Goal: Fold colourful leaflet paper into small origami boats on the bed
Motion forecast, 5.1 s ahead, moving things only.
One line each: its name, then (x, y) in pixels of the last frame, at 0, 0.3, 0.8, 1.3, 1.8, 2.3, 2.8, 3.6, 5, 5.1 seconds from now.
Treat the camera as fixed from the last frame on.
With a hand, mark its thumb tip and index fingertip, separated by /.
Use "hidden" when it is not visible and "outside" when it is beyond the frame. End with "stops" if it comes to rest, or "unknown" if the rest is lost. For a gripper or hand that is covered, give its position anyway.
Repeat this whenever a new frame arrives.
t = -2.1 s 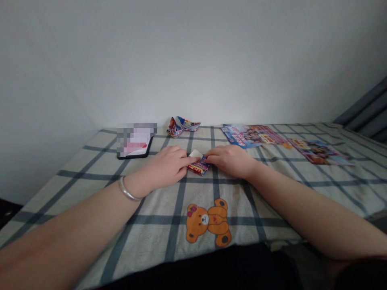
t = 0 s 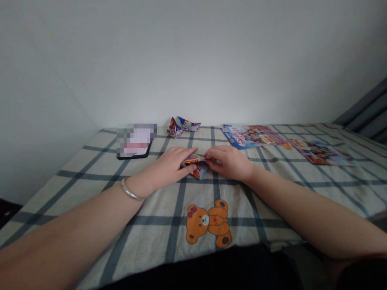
colourful folded leaflet paper: (196, 165) (198, 163) (200, 166) (199, 170) (199, 170) (201, 170) (201, 169) (200, 169) (198, 160) (198, 157)
left hand: (197, 166)/(197, 150) (195, 161)/(199, 150) (194, 160)/(201, 154) (188, 168)/(201, 162) (195, 168)/(200, 161) (200, 175)/(200, 159) (199, 174)/(200, 156) (198, 172)/(199, 156) (194, 165)/(193, 164) (193, 164)/(192, 164)
right hand: (208, 161)/(206, 162) (205, 159)/(207, 157) (208, 156)/(208, 155) (211, 167)/(205, 168) (209, 176)/(203, 171) (201, 180)/(205, 169) (202, 177)/(203, 166) (207, 166)/(216, 168) (207, 166)/(199, 170) (204, 171)/(194, 175)

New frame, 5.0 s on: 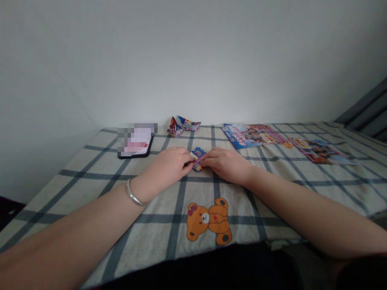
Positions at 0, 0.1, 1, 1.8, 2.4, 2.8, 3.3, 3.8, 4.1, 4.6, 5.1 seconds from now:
colourful folded leaflet paper: (198, 159) (198, 156) (196, 156) (200, 160) (200, 160) (199, 161) (199, 161) (200, 163) (200, 163) (202, 167) (202, 167)
left hand: (194, 164)/(193, 163) (193, 163)/(192, 163) (187, 158)/(193, 157) (197, 171)/(196, 158) (200, 176)/(196, 165) (197, 174)/(194, 162) (196, 168)/(194, 166) (195, 165)/(196, 164) (194, 165)/(195, 165) (198, 170)/(193, 170) (196, 165)/(190, 168)
right hand: (207, 165)/(199, 169) (204, 170)/(194, 174) (204, 175)/(193, 176) (212, 157)/(205, 149) (211, 157)/(206, 151) (209, 164)/(200, 158) (212, 163)/(201, 158) (207, 167)/(203, 167) (208, 167)/(203, 166) (211, 169)/(209, 169) (209, 160)/(210, 161)

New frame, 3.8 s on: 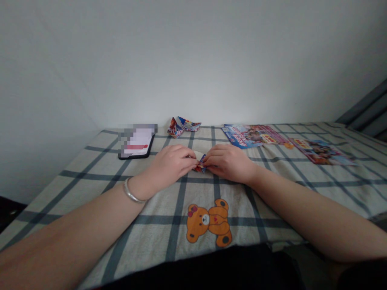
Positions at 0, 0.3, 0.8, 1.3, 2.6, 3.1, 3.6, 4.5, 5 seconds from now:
colourful folded leaflet paper: (200, 164) (200, 163) (202, 168) (203, 168) (201, 164) (206, 167) stops
left hand: (195, 166)/(196, 165) (195, 166)/(196, 166) (199, 171)/(194, 171) (196, 166)/(191, 169) (191, 161)/(189, 162) (197, 166)/(197, 167) (196, 165)/(200, 164) (198, 169)/(205, 164) (198, 172)/(206, 166)
right hand: (208, 168)/(203, 168) (208, 168)/(204, 167) (211, 170)/(210, 169) (209, 161)/(210, 162) (212, 164)/(216, 165) (210, 159)/(214, 164) (208, 158)/(210, 159) (208, 158)/(207, 157) (208, 159)/(207, 157)

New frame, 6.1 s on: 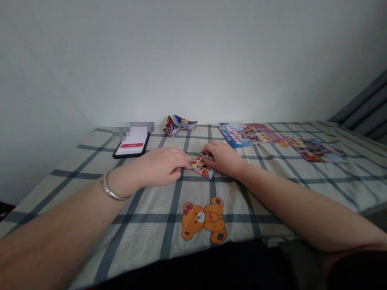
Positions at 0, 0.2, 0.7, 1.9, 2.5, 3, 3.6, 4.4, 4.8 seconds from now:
colourful folded leaflet paper: (203, 166) (201, 166) (204, 162) (195, 156) (196, 156) (196, 157) (195, 156) (193, 157) (189, 158)
left hand: (179, 169)/(194, 170) (181, 169)/(191, 172) (195, 179)/(200, 164) (189, 165)/(193, 158) (186, 165)/(194, 158) (186, 165)/(193, 158) (186, 162)/(180, 166) (187, 159)/(184, 154) (187, 159)/(183, 151)
right hand: (202, 159)/(203, 154) (201, 159)/(202, 154) (201, 158)/(201, 154) (202, 158)/(198, 156) (203, 157)/(199, 155) (203, 156)/(206, 155) (205, 156)/(204, 153) (197, 162)/(196, 154) (197, 163)/(193, 154)

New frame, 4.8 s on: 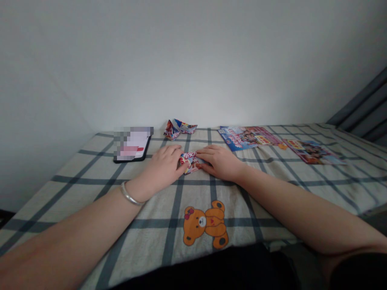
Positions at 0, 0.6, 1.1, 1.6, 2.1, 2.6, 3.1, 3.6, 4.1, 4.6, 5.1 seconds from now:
colourful folded leaflet paper: (190, 162) (190, 162) (190, 163) (194, 156) (197, 163) (197, 165) (197, 164) (198, 164) (200, 164) (198, 163) (197, 164)
left hand: (188, 162)/(184, 154) (187, 163)/(185, 155) (186, 156)/(191, 149) (184, 154)/(186, 153) (186, 167)/(189, 167) (190, 172)/(188, 169) (190, 173)/(184, 171) (191, 169)/(185, 170) (191, 169)/(188, 171) (191, 167)/(192, 167) (190, 166)/(194, 165)
right hand: (198, 166)/(194, 158) (198, 166)/(197, 155) (199, 170)/(201, 168) (207, 158)/(203, 157) (206, 168)/(199, 165) (204, 174)/(198, 171) (206, 170)/(208, 170) (207, 167)/(209, 169) (213, 168)/(211, 169) (205, 162)/(206, 166) (203, 162)/(206, 164)

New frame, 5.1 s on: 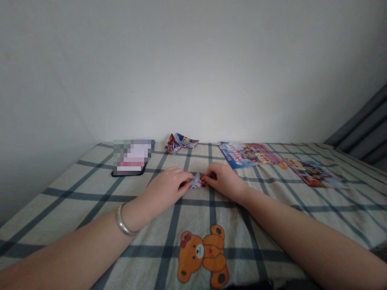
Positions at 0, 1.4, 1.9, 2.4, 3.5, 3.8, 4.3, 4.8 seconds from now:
colourful folded leaflet paper: (197, 181) (197, 188) (194, 189) (197, 187) (195, 183) (195, 183) (196, 180) (198, 179)
left hand: (190, 183)/(194, 182) (193, 188)/(195, 186) (193, 187)/(196, 182) (194, 190)/(198, 190) (184, 196)/(185, 200) (185, 195)/(185, 200) (190, 194)/(193, 195) (191, 196)/(194, 192)
right hand: (203, 178)/(206, 181) (202, 182)/(205, 184) (203, 182)/(205, 182) (203, 182)/(200, 181) (203, 178)/(202, 179) (199, 189)/(201, 186) (203, 186)/(198, 189) (207, 185)/(202, 188)

